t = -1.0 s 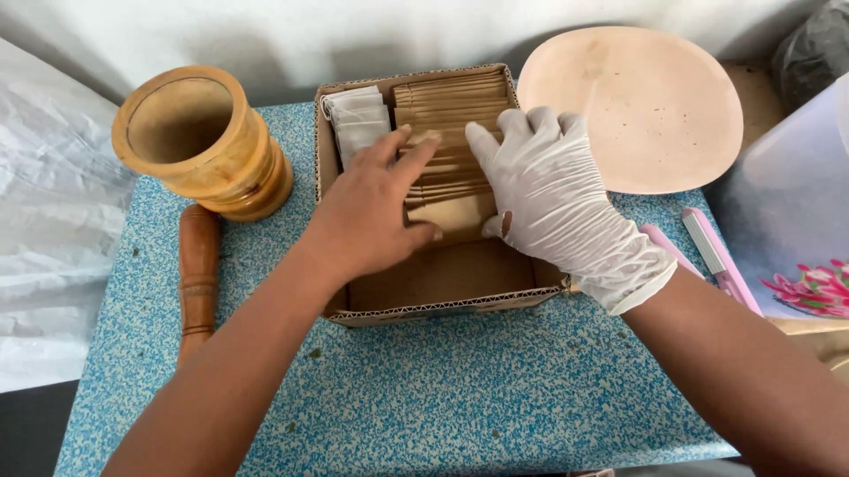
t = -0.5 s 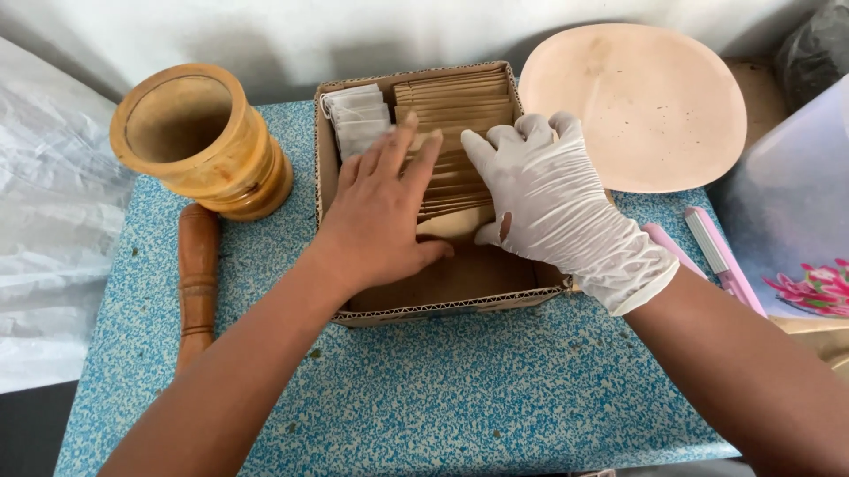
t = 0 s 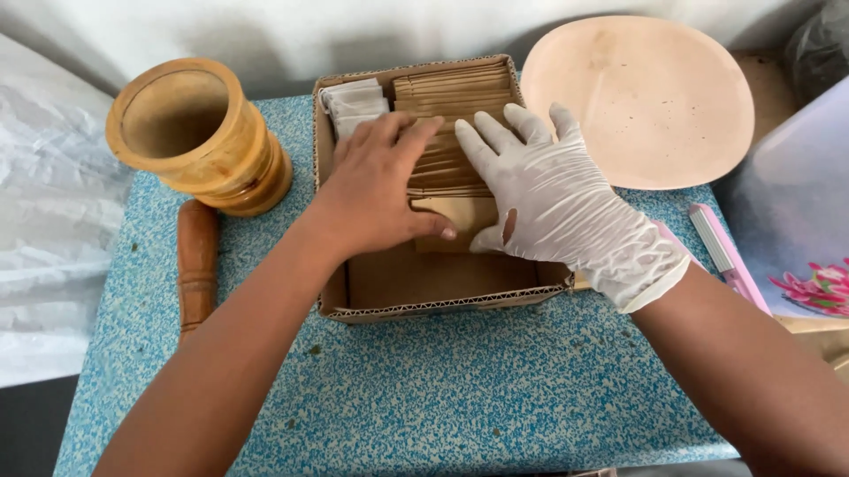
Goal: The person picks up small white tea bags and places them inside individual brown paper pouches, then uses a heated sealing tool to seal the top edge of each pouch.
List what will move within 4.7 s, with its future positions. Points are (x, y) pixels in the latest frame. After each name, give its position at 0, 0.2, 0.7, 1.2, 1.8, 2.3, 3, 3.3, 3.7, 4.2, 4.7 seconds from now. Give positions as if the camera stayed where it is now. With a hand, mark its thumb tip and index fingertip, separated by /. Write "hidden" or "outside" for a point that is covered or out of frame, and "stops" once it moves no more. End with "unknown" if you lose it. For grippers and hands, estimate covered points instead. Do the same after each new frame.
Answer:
row of brown paper pouches: (451, 156) (452, 154) (453, 156) (456, 157) (457, 159) (457, 159) (476, 203) stops
left hand: (461, 234)/(440, 121) (450, 247)/(444, 133) (446, 244)/(432, 140) (446, 235)/(434, 145) (447, 229)/(437, 142) (450, 225)/(432, 143) (421, 202)/(399, 114) (400, 201)/(379, 112) (383, 194)/(380, 130) (353, 156)/(346, 136) (337, 130)/(344, 132)
right hand: (478, 255)/(464, 122) (485, 242)/(463, 128) (488, 249)/(465, 127) (493, 248)/(473, 126) (482, 240)/(471, 125) (474, 239)/(467, 131) (456, 216)/(454, 118) (433, 192)/(428, 115) (408, 163)/(396, 110) (415, 152)/(387, 136) (427, 116)/(384, 128)

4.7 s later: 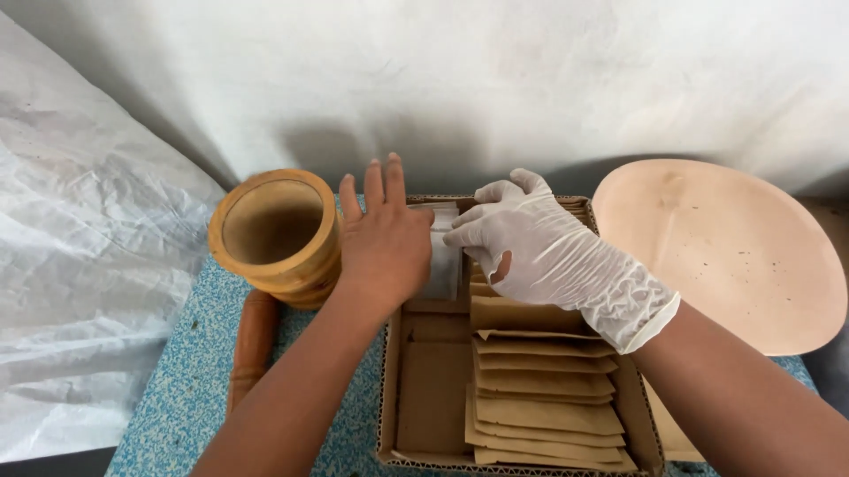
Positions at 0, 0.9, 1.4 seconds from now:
small white tea bag: (440, 268) (440, 266) (492, 286)
left hand: (406, 251)/(412, 253) (404, 259)/(413, 261) (454, 271)/(465, 263)
right hand: (497, 252)/(451, 253) (465, 260)/(445, 253) (499, 266)/(470, 219)

